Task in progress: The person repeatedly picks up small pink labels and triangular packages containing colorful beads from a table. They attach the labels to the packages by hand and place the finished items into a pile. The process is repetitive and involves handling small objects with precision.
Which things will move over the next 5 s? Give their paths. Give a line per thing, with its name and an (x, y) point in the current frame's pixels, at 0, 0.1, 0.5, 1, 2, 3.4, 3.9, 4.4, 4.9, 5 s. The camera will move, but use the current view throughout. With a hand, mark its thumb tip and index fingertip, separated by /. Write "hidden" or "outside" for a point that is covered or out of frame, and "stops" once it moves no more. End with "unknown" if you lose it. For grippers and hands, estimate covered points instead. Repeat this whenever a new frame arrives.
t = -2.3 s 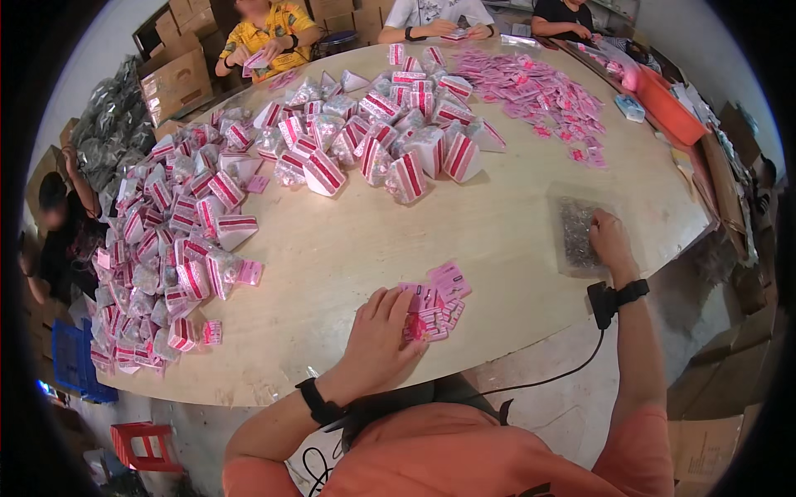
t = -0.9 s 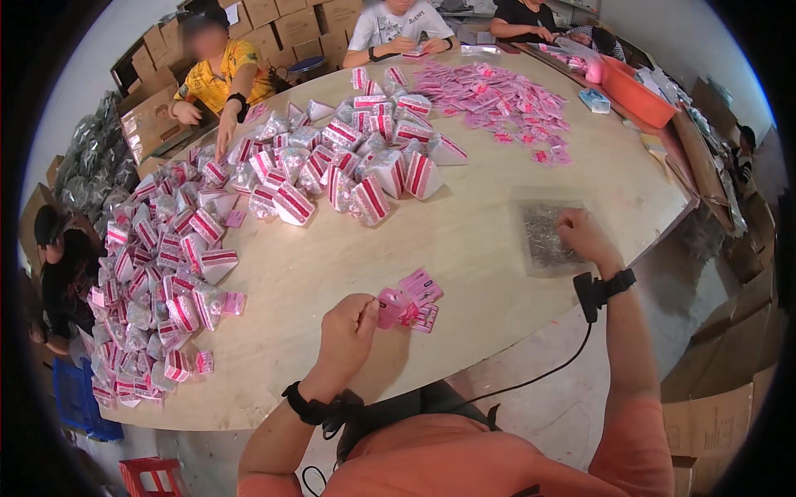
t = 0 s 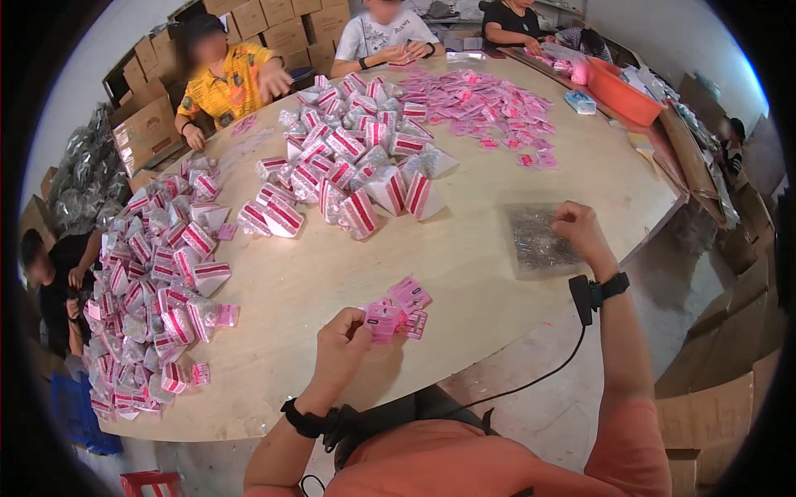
pink label with string loop: (382, 323) (382, 321) (377, 319) (377, 329) (371, 302) (405, 316) (383, 330) (411, 378) (400, 378) (381, 370)
left hand: (366, 327)/(370, 323) (366, 327)/(370, 323) (362, 329)/(363, 327) (365, 327)/(366, 327) (358, 310)/(357, 309) (384, 340)/(382, 344) (374, 322)/(372, 324) (384, 356)/(397, 311) (377, 351)/(372, 346) (375, 346)/(369, 345)
right hand: (554, 226)/(557, 223) (555, 225)/(557, 223) (558, 215)/(557, 218) (561, 215)/(559, 215) (490, 247)/(487, 250) (411, 301)/(412, 297) (398, 313)/(392, 308) (397, 343)/(391, 350) (388, 348)/(380, 348) (381, 346)/(371, 339)

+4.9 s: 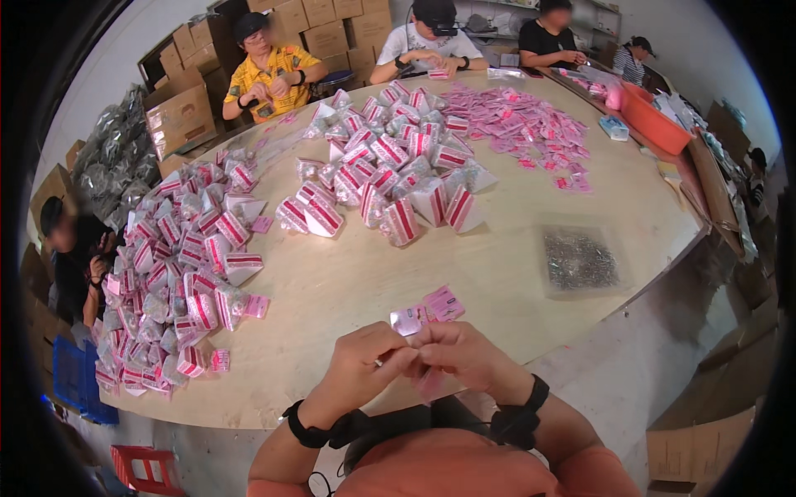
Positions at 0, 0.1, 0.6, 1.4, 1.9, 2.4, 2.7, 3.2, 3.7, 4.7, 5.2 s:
pink label with string loop: (430, 383) (413, 374) (444, 377) (436, 378) (431, 353) (450, 365) (442, 371) (456, 360) (455, 361) (437, 347) (469, 392)
left hand: (410, 355)/(406, 349) (409, 350)/(403, 348) (410, 344)/(404, 351) (412, 339)/(413, 343) (396, 333)/(398, 336) (386, 325)/(391, 336) (405, 345)/(406, 356) (450, 378)/(445, 361) (442, 383)/(441, 372) (424, 339)/(418, 338) (428, 365)/(431, 332)
right hand: (423, 352)/(413, 352) (416, 350)/(406, 343) (429, 316)/(425, 309) (419, 321)/(411, 300) (428, 309)/(413, 308) (441, 323)/(431, 320) (444, 351)/(437, 338) (518, 335)/(517, 332) (484, 336)/(483, 336) (444, 331)/(436, 331) (439, 351)/(437, 361)

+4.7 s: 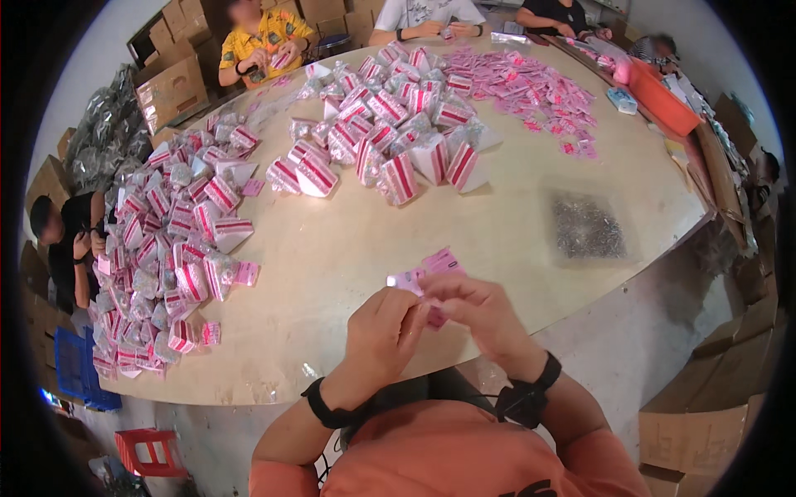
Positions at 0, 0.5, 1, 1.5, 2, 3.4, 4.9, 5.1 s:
pink label with string loop: (437, 316) (470, 367) (481, 353) (490, 341) (498, 331) (499, 326) hidden hidden
triangular cake-shaped bead package: hidden hidden hidden hidden (282, 174) (326, 214) (333, 294) (328, 301)
left hand: (422, 306)/(415, 305) (426, 336)/(430, 299) (420, 330)/(410, 331) (410, 316)/(409, 329) (269, 168)/(266, 167) (320, 212)/(301, 189) (311, 320)/(336, 286) (315, 329)/(330, 289)
right hand: (444, 298)/(435, 298) (438, 320)/(435, 331) (427, 335)/(419, 313) (422, 330)/(420, 316) (485, 284)/(478, 281) (489, 278)/(483, 281) (377, 336)/(370, 325) (358, 340)/(354, 325)

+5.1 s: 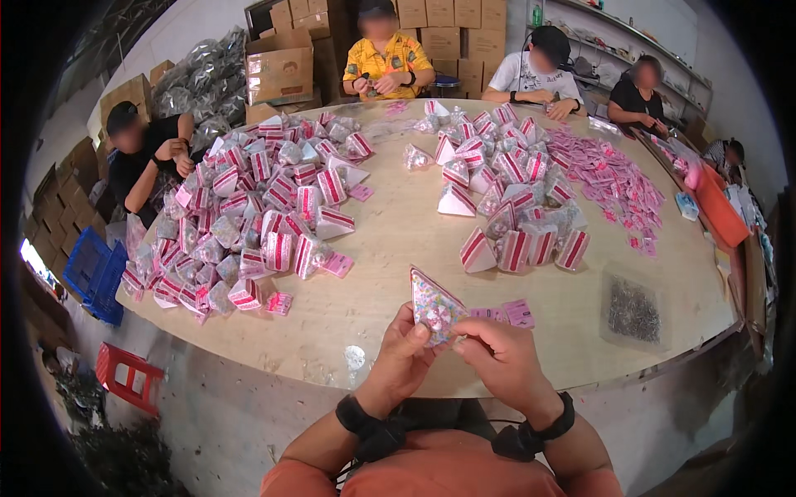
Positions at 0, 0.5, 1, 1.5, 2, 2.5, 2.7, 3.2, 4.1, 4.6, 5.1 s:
pink label with string loop: (485, 316) (485, 316) (485, 316) (485, 316) (485, 316) (485, 316) (485, 316) (485, 316) (486, 318) (473, 290) (473, 303)
left hand: (424, 326)/(434, 300) (444, 339)/(427, 297) (446, 341)/(424, 296) (453, 345)/(425, 294) (453, 345)/(424, 293) (455, 344)/(429, 299) (448, 338)/(427, 303) (293, 202)/(269, 194) (473, 335)/(475, 311) (457, 290)/(471, 287) (448, 304)/(464, 299)
right hand: (458, 345)/(457, 333) (465, 345)/(461, 332) (469, 339)/(466, 330) (474, 337)/(469, 333) (474, 337)/(469, 332) (462, 336)/(468, 329) (456, 336)/(464, 329) (632, 300)/(630, 301) (630, 317)/(630, 312) stops

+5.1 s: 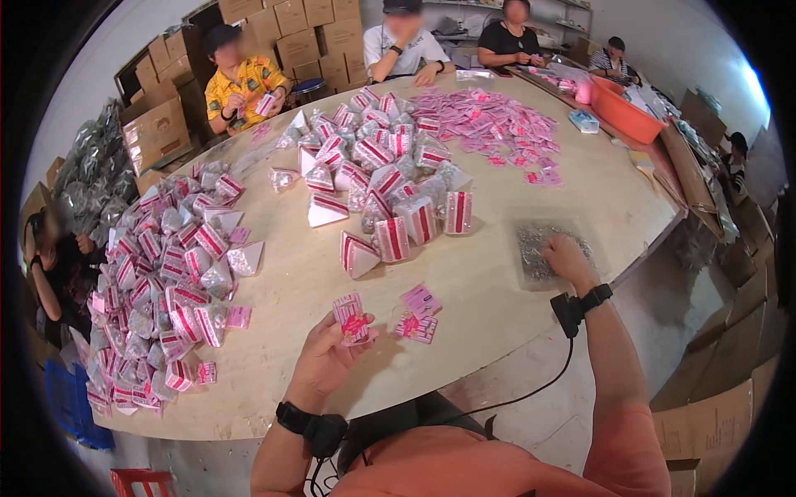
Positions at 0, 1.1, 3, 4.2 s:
pink label with string loop: (351, 318) (364, 326) (384, 339) (422, 369)
left hand: (337, 323)/(356, 309) (337, 330)/(355, 321) (374, 348)/(360, 315) (375, 359)/(392, 313)
right hand: (545, 252)/(547, 250) (557, 236)/(556, 232) (408, 325)/(405, 321) (390, 337)/(392, 351)

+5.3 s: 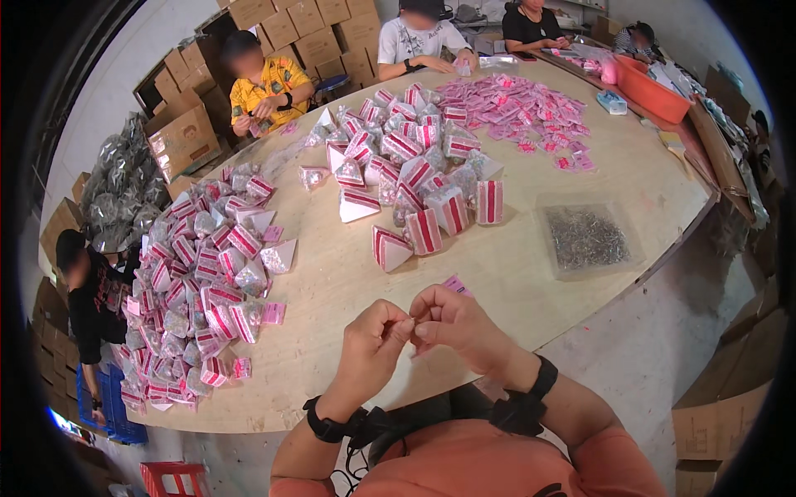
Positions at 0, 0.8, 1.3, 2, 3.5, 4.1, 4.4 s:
left hand: (408, 321)/(403, 327) (416, 313)/(416, 322) (425, 332)/(435, 314) (418, 328)/(415, 335) (422, 353)/(416, 349) (420, 329)/(420, 339) (391, 267)/(368, 244)
right hand: (415, 326)/(412, 315) (436, 331)/(435, 328) (433, 331)/(435, 327) (431, 337)/(429, 326) (429, 349)/(431, 341) (445, 349)/(440, 341) (460, 321)/(456, 313)

